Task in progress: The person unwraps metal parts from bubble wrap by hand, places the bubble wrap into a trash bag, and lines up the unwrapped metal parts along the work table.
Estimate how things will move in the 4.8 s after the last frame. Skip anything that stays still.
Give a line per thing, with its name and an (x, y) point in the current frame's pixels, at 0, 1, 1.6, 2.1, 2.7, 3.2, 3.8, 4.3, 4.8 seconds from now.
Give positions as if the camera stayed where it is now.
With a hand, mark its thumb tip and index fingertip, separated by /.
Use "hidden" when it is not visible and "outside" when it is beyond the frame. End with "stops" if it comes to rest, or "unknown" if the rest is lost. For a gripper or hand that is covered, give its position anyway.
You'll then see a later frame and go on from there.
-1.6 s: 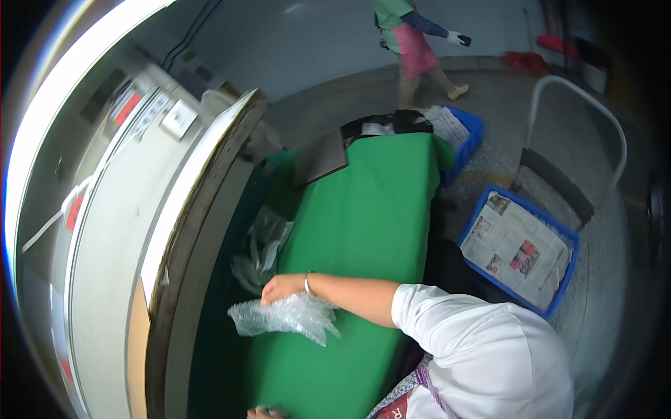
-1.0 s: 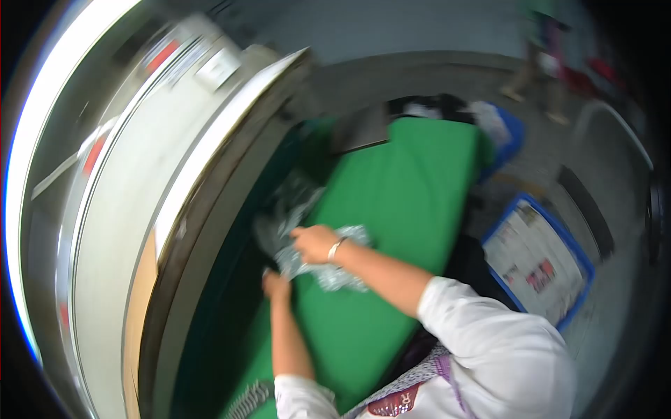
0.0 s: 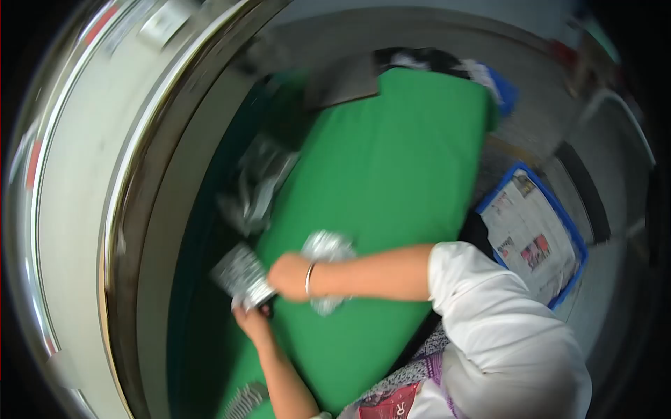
bunch of empty bubble wrap: (328, 262) (335, 329) (326, 293) (348, 298) (343, 303) (346, 296) (344, 294) (367, 246) (357, 263)
row of grey metal parts: (247, 400) (247, 400) (247, 400) (247, 400) (244, 411) outside outside outside outside
grey metal part: (254, 291) (272, 339) (280, 342) (270, 404) hidden hidden hidden hidden hidden
bubble wrap pouch: (241, 274) (246, 376) (248, 331) (273, 343) (279, 343) (284, 328) (264, 329) (289, 243) (301, 329)
bubble wrap pouch: (241, 209) (241, 209) (241, 209) (241, 209) (241, 209) (241, 209) (241, 209) (250, 190) (255, 288)
left hand: (247, 297)/(243, 288) (260, 350)/(256, 354) (281, 346)/(260, 331) (261, 411)/(264, 396) (261, 392)/(246, 382) (254, 401)/(244, 396) (208, 405)/(194, 400) (264, 217)/(244, 209) (252, 318)/(235, 317)
right hand: (287, 288)/(286, 284) (283, 328)/(288, 319) (270, 269)/(272, 266) (290, 281)/(294, 279) (291, 289)/(297, 286) (294, 277)/(299, 275) (295, 286)/(290, 284) (316, 214)/(315, 209) (293, 309)/(303, 283)

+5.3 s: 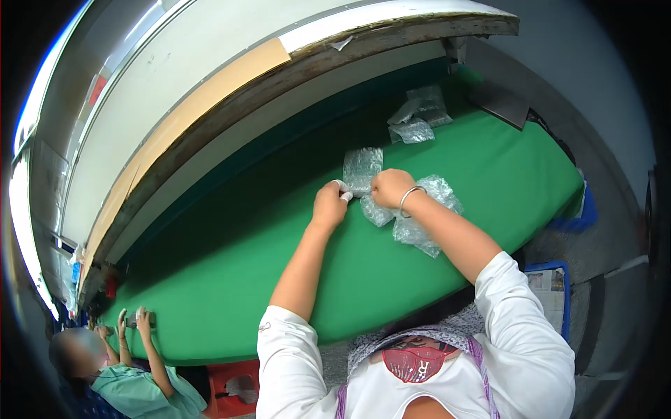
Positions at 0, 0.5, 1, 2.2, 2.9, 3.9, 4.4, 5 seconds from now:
bunch of empty bubble wrap: (430, 213) (449, 192) (502, 200) (472, 186) (520, 196) (475, 189) (480, 161) (460, 165)
grey metal part: (360, 186) (360, 222) (314, 228) (294, 249) (282, 252) (277, 267) stops
grey metal part: hidden hidden hidden hidden (442, 172) (421, 176) (349, 217) (349, 217)
bubble wrap pouch: (363, 170) (372, 151) (463, 156) (407, 177) (467, 181) hidden hidden hidden
bubble wrap pouch: (412, 131) (412, 131) (412, 131) (392, 159) (443, 167) (417, 177) (412, 129) (440, 129)
left hand: (349, 195)/(345, 190) (361, 203)/(343, 182) (311, 217)/(315, 220) (295, 244)/(292, 238) (270, 253)/(280, 234) (398, 162)/(408, 141) (373, 145)/(377, 131) (476, 237)/(467, 178)
right hand: (374, 194)/(379, 192) (408, 149)/(405, 154) (479, 156)/(479, 159) (406, 158)/(408, 154) (461, 159)/(452, 138) (445, 166)/(441, 174) (463, 120)/(444, 118) (470, 145)/(469, 137)

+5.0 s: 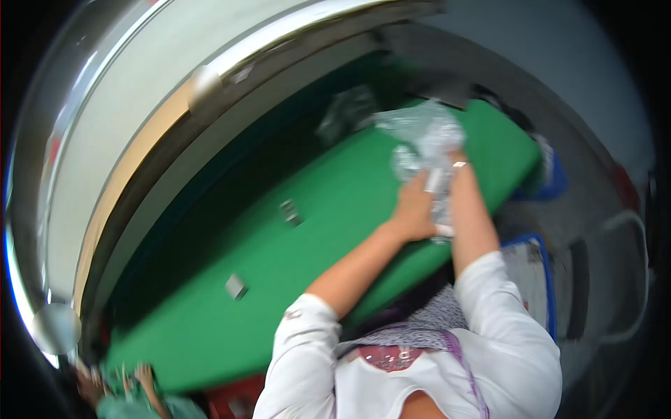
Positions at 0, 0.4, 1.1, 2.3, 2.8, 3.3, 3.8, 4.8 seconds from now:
bunch of empty bubble wrap: (432, 157) (453, 148) (439, 147) (534, 115) (520, 116) (520, 116) hidden hidden
grey metal part: (236, 286) (236, 286) (236, 286) (236, 286) (236, 286) (236, 286) (236, 286) (236, 259)
grey metal part: (290, 213) (290, 213) (290, 213) (290, 213) (290, 213) (290, 213) (290, 213) (242, 249)
bubble wrap pouch: (407, 122) (428, 119) hidden hidden hidden hidden hidden hidden
left hand: (447, 233)/(432, 171) (454, 187)/(449, 171) (459, 132)/(461, 123) (542, 138)/(541, 136) (542, 132)/(543, 136) (553, 123)/(553, 117) (291, 237)/(274, 215) (236, 269)/(231, 244)
right hand: (439, 136)/(438, 128) (447, 113)/(439, 111) (457, 163)/(454, 118) (556, 118)/(552, 113) (538, 179)/(536, 180) (565, 150)/(561, 146) (491, 108)/(484, 100) (257, 261)/(233, 230)

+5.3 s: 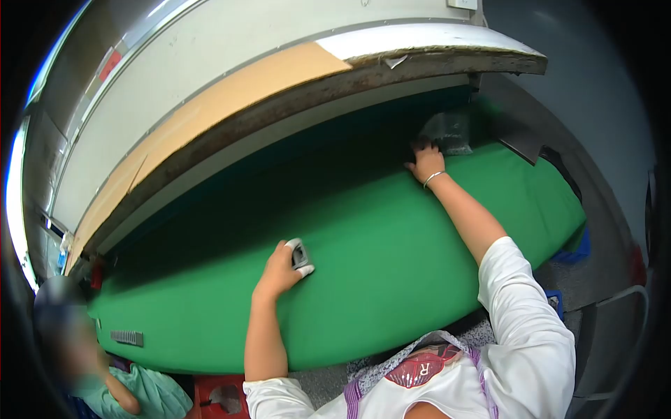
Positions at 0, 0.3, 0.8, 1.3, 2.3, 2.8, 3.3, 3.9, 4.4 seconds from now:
grey metal part: (294, 257) (284, 263) (267, 273) stops
grey metal part: (302, 256) (267, 263) (278, 269) stops
grey metal part: hidden hidden (408, 216) (394, 227) (406, 236) (413, 241) (339, 259) (290, 267) (290, 267)
bubble wrap pouch: (426, 138) (449, 121) (397, 204) (388, 213) (393, 233) (376, 333) (434, 245) (460, 172) (454, 233)
bubble wrap pouch: (452, 132) (452, 132) (452, 132) (452, 132) (452, 132) (452, 132) (452, 132) (475, 139) (428, 206)
left hand: (310, 268)/(299, 245) (278, 266)/(254, 236) (379, 229)/(363, 214) (379, 236)/(373, 233) (371, 221)/(367, 215) (417, 247)/(407, 230) (324, 256)/(337, 251) (367, 232)/(371, 219) (416, 209)/(412, 203)
right hand: (409, 164)/(412, 141) (429, 139)/(437, 124) (417, 199)/(416, 192) (408, 220)/(408, 217) (423, 206)/(409, 197) (412, 328)/(402, 318) (453, 244)/(436, 236) (469, 154)/(474, 152) (445, 209)/(446, 215)

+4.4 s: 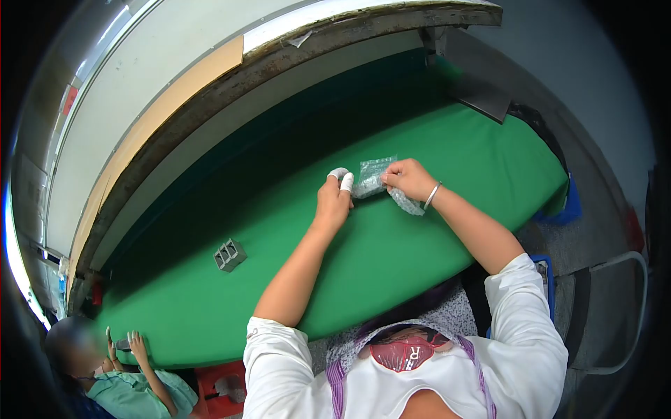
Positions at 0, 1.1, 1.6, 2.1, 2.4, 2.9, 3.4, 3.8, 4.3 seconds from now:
grey metal part: (368, 186) (345, 215) (358, 217) (302, 210) hidden hidden hidden hidden hidden
bubble wrap pouch: (407, 201) (390, 225) (397, 176) (532, 280) hidden hidden hidden hidden hidden
bubble wrap pouch: (374, 176) (344, 211) (361, 164) (520, 304) hidden hidden hidden hidden hidden
newspaper sheet: (532, 287) (532, 287) (532, 287) (532, 287) (532, 287) (511, 290) (514, 281) (524, 297) (606, 351)
left hand: (350, 182)/(348, 175) (327, 189)/(331, 180) (347, 209)/(323, 180) (292, 207)/(300, 206) (248, 190)/(258, 186) (455, 187)/(471, 180) (459, 190)/(469, 184) (489, 192)/(498, 191) (481, 183)/(492, 185)
right hand: (381, 178)/(384, 185) (360, 197)/(368, 200) (395, 140)/(391, 148) (562, 242)/(552, 244) (538, 308)/(539, 312) (497, 325)/(516, 340) (500, 319)/(503, 328) (513, 347)/(504, 361) (541, 412)/(531, 412)

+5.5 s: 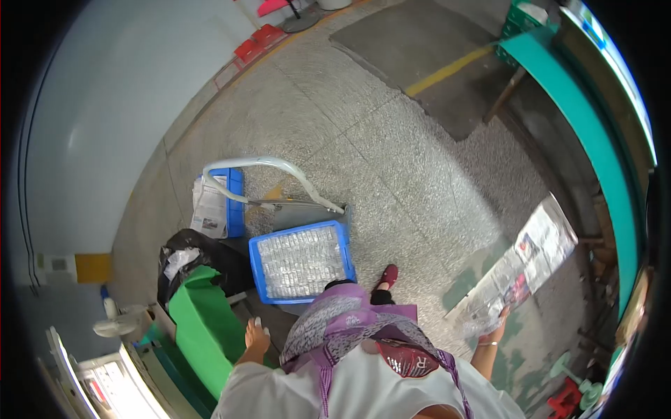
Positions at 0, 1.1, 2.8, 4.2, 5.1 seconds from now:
newspaper sheet: (519, 267) (465, 56) hidden hidden hidden
black trash bag: (199, 262) (199, 262) hidden (194, 252) (202, 281)
left hand: (266, 331)/(258, 320) (302, 275)/(304, 281) unknown
right hand: (508, 307)/(497, 297) (496, 105)/(490, 107) unknown

